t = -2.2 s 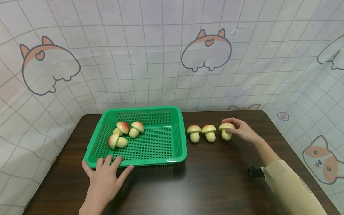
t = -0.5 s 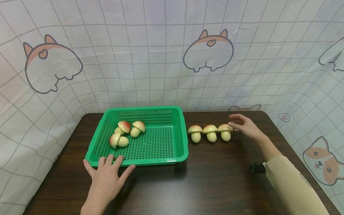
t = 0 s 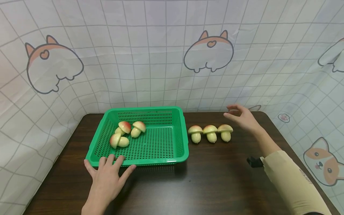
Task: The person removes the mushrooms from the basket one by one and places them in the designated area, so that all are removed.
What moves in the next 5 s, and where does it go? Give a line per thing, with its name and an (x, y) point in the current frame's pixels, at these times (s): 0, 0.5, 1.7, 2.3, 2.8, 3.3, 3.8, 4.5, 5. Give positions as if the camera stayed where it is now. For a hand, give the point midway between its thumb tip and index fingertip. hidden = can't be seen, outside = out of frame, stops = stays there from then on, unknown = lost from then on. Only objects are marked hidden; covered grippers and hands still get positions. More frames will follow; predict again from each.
right hand: (223, 111) (211, 107) (168, 104) (149, 104) (143, 114) (140, 122) (136, 126) (136, 130) (137, 130)

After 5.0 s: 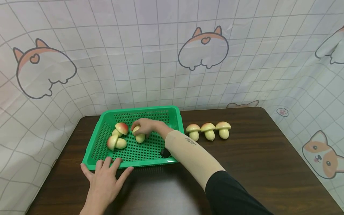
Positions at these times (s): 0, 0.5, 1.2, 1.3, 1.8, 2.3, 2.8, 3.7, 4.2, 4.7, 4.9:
yellow toy mushroom with reddish cap: (139, 134) (143, 128) (147, 119) (149, 118) (157, 115) (169, 114) (191, 117) (215, 123) (229, 123) (237, 126) (238, 126)
right hand: (134, 131) (137, 124) (141, 117) (143, 116) (150, 113) (161, 112) (183, 113) (208, 119) (221, 119) (229, 120) (231, 120)

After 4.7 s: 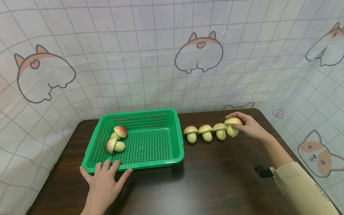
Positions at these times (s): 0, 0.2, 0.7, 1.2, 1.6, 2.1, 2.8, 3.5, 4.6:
yellow toy mushroom with reddish cap: (233, 127) (234, 127) (239, 129) (238, 131) (237, 131) (237, 133) (214, 138) (200, 151) (197, 151)
right hand: (226, 121) (227, 122) (232, 124) (231, 125) (230, 125) (231, 127) (208, 133) (193, 145) (197, 144)

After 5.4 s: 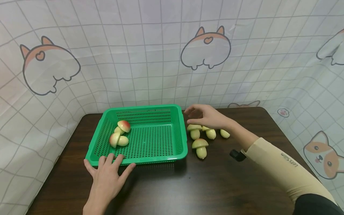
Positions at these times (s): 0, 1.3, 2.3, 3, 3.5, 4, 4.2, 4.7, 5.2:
yellow toy mushroom with reddish cap: (118, 140) (118, 140) (118, 145) (124, 153) (130, 154) (134, 143) (136, 137) (142, 126) (154, 121)
right hand: (185, 118) (122, 129) (119, 143) (124, 153) (127, 156) (130, 145) (132, 138) (137, 127) (149, 122)

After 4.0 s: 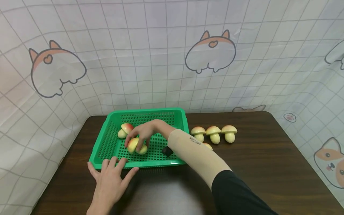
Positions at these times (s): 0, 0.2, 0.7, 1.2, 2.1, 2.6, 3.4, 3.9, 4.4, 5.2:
yellow toy mushroom with reddish cap: (137, 146) (139, 140) (145, 129) (158, 125) (183, 128) (200, 131) (220, 141) (224, 146) (226, 149) (224, 151)
right hand: (133, 148) (135, 141) (140, 130) (152, 125) (176, 126) (193, 128) (214, 138) (218, 141) (219, 143) (218, 144)

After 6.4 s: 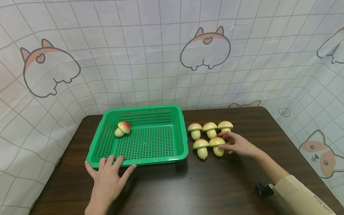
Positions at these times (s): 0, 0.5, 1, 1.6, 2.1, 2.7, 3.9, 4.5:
right hand: (217, 139) (219, 135) (219, 126) (200, 116) (177, 112) (156, 116) (128, 124) (123, 129)

